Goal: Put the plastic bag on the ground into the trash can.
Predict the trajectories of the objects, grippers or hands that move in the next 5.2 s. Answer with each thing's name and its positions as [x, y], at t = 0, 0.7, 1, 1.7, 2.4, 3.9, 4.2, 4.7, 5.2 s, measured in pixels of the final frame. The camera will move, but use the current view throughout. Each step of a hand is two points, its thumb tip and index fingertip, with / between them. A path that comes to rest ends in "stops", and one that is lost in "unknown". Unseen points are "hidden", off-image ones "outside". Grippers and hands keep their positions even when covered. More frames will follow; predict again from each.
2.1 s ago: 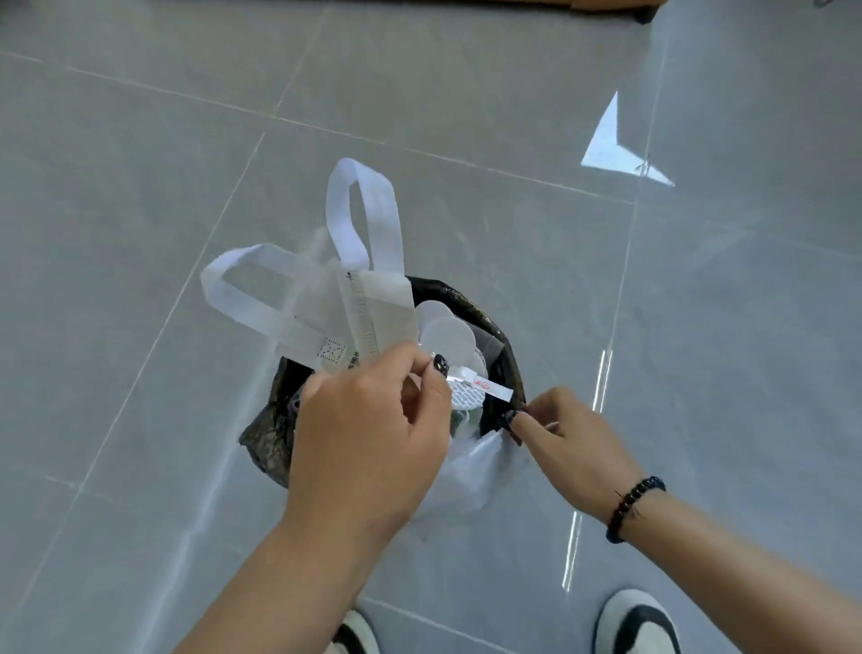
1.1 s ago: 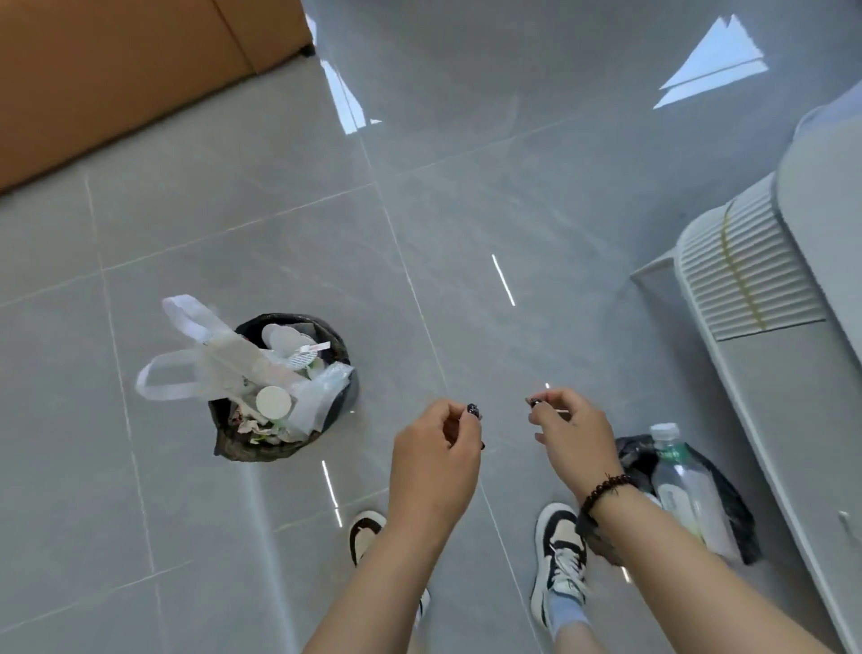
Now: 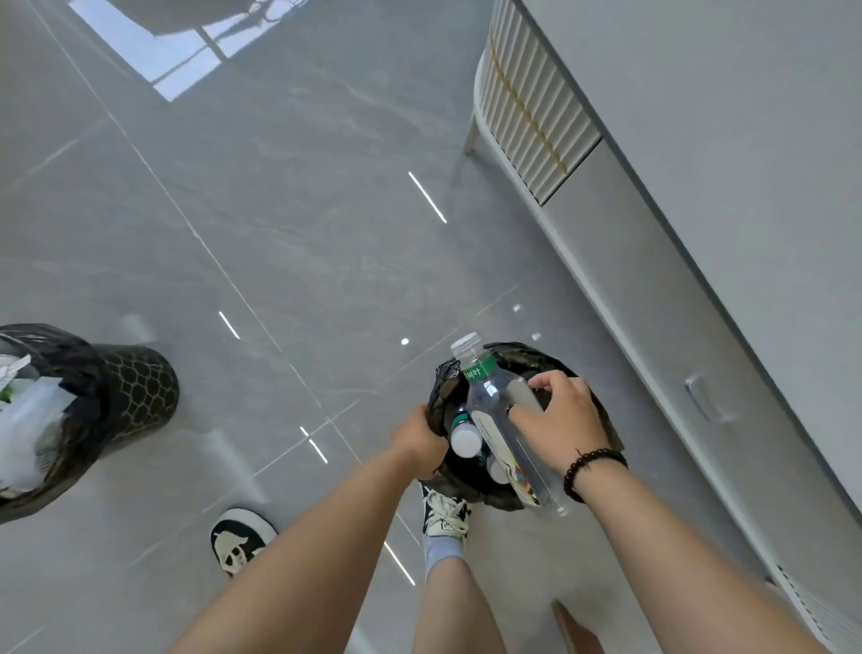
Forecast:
black-lined trash can with white tote bag and wrappers: [47, 411] [47, 411] [47, 411] [47, 411] [40, 398] outside outside outside outside
black-lined trash can with bottles: [515, 425] [434, 393] [296, 393] [91, 567] [46, 638] outside outside outside outside
large clear bottle with green neck label: [512, 425] [374, 391] [136, 428] [15, 615] outside outside outside outside outside
translucent whitish plastic bag: [30, 429] [30, 429] [30, 429] [30, 429] [8, 428] hidden hidden outside outside
left hand: [443, 440]/[437, 415] [378, 451]/[363, 429] [253, 479]/[239, 461] outside outside outside outside outside outside
right hand: [515, 404]/[525, 384] [415, 405]/[430, 348] [243, 428]/[238, 355] [17, 384]/[17, 364] [61, 449]/[77, 432] outside outside outside outside

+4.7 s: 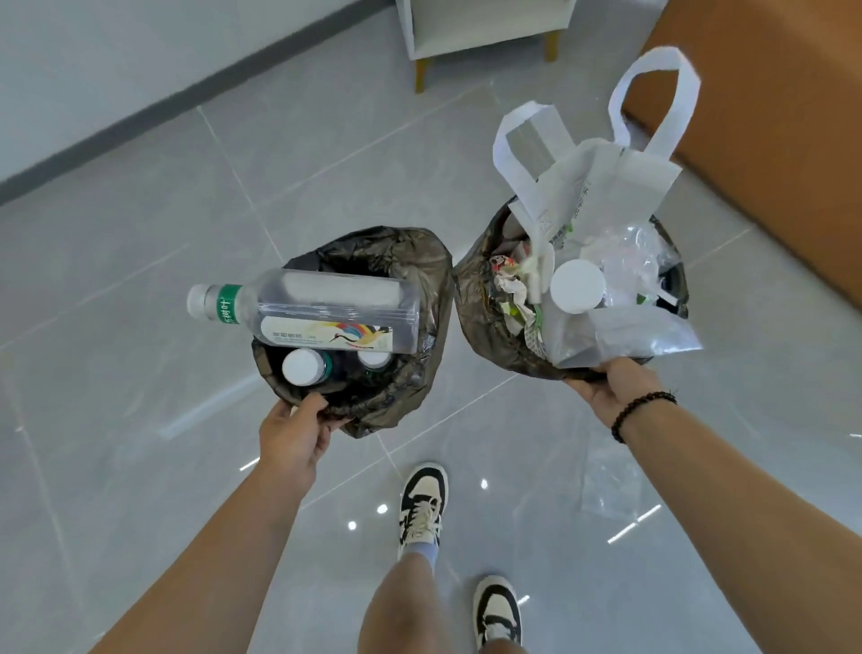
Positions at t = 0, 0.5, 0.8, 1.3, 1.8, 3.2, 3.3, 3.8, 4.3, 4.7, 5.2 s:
black-lined trash can with white tote bag and wrappers: [575, 286] [530, 356] [524, 367] stops
black-lined trash can with bottles: [354, 330] [383, 341] [379, 341] [385, 344] stops
large clear bottle with green neck label: [318, 310] [362, 323] [357, 324] [371, 321] stops
clear flat plastic bag: [613, 475] [613, 475] [613, 475] [613, 475] [598, 464] [524, 416] [524, 412] [548, 399] [585, 355] [587, 351] [573, 354]
translucent whitish plastic bag: [642, 332] [568, 385] [561, 398] [574, 415] stops
left hand: [324, 401]/[315, 391] [373, 391]/[369, 385] [374, 390]/[371, 387] [393, 393]/[386, 392] [442, 433]/[440, 438] [508, 428]/[520, 413] [505, 424]/[518, 420] [538, 401]/[533, 368] [445, 401]/[435, 388] [529, 406]/[531, 402] [512, 410]/[505, 387]
right hand: [590, 366]/[588, 344] [550, 403]/[547, 388] [546, 401]/[542, 396] [570, 463]/[594, 436] [590, 478]/[587, 457] [526, 423]/[530, 414] [542, 419]/[534, 416] [559, 400]/[568, 396] [582, 360]/[601, 365] [579, 361]/[607, 345] [585, 364]/[575, 357]

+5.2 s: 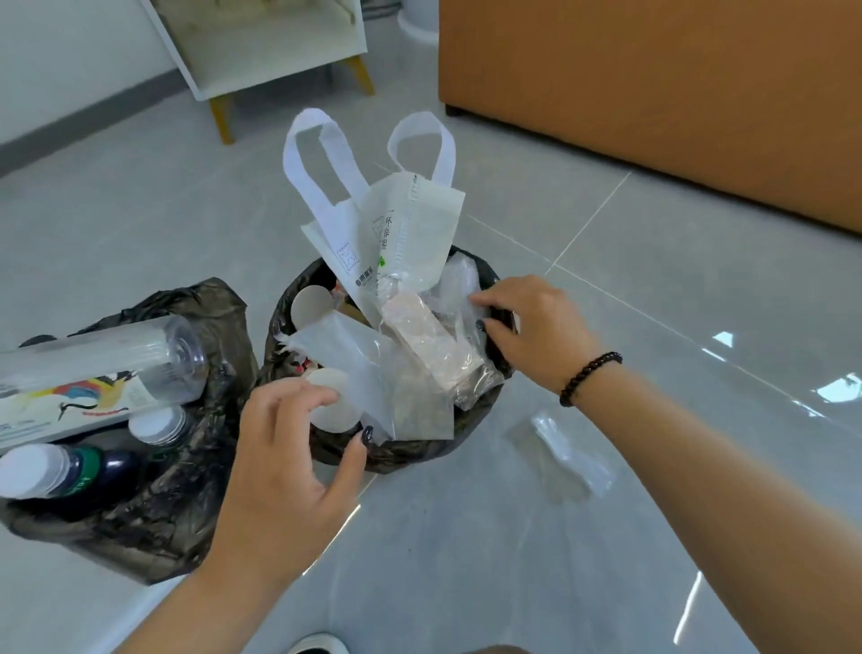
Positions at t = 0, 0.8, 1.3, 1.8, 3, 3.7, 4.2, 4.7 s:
black-lined trash can with white tote bag and wrappers: [387, 357] [387, 357] [387, 357] [387, 357] [320, 255] hidden hidden outside
black-lined trash can with bottles: [128, 432] [128, 432] [128, 432] [128, 432] outside hidden hidden outside
large clear bottle with green neck label: [81, 384] [81, 384] [81, 384] [81, 384] outside hidden hidden outside
translucent whitish plastic bag: [568, 454] [570, 445] [597, 290] [396, 313] [366, 240] hidden outside outside
left hand: [361, 436]/[336, 393] [283, 404]/[315, 400] [286, 425]/[311, 416] [252, 464]/[270, 448] [26, 578]/[50, 553] unknown
right hand: [489, 312]/[470, 309] [549, 421]/[573, 395] [612, 313]/[613, 299] [500, 286]/[470, 260] [415, 331]/[390, 281] unknown

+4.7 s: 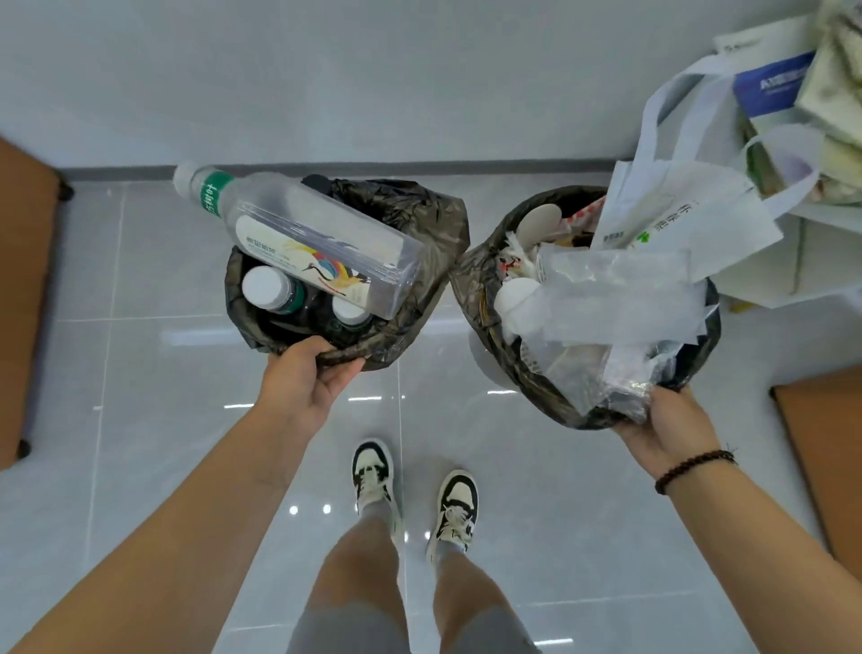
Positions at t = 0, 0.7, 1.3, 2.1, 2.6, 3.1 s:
black-lined trash can with white tote bag and wrappers: [590, 307] [522, 132] [497, 147] [439, 188] [434, 165] [437, 172]
black-lined trash can with bottles: [343, 274] [324, 89] [322, 129] [292, 156] [299, 155] [304, 156]
large clear bottle with green neck label: [310, 243] [298, 69] [300, 116] [273, 146] [278, 146] [285, 147]
translucent whitish plastic bag: [617, 297] [548, 139] [513, 154] [454, 194] [447, 172] [451, 178]
left hand: [332, 347]/[324, 333] [303, 147]/[296, 140] [307, 173]/[304, 168] [288, 193]/[287, 193] [302, 194]/[301, 190] [311, 195]/[313, 199]
right hand: [615, 379]/[626, 338] [526, 199]/[540, 170] [502, 187]/[513, 170] [437, 225]/[447, 214] [438, 205]/[447, 189] [450, 204]/[457, 200]

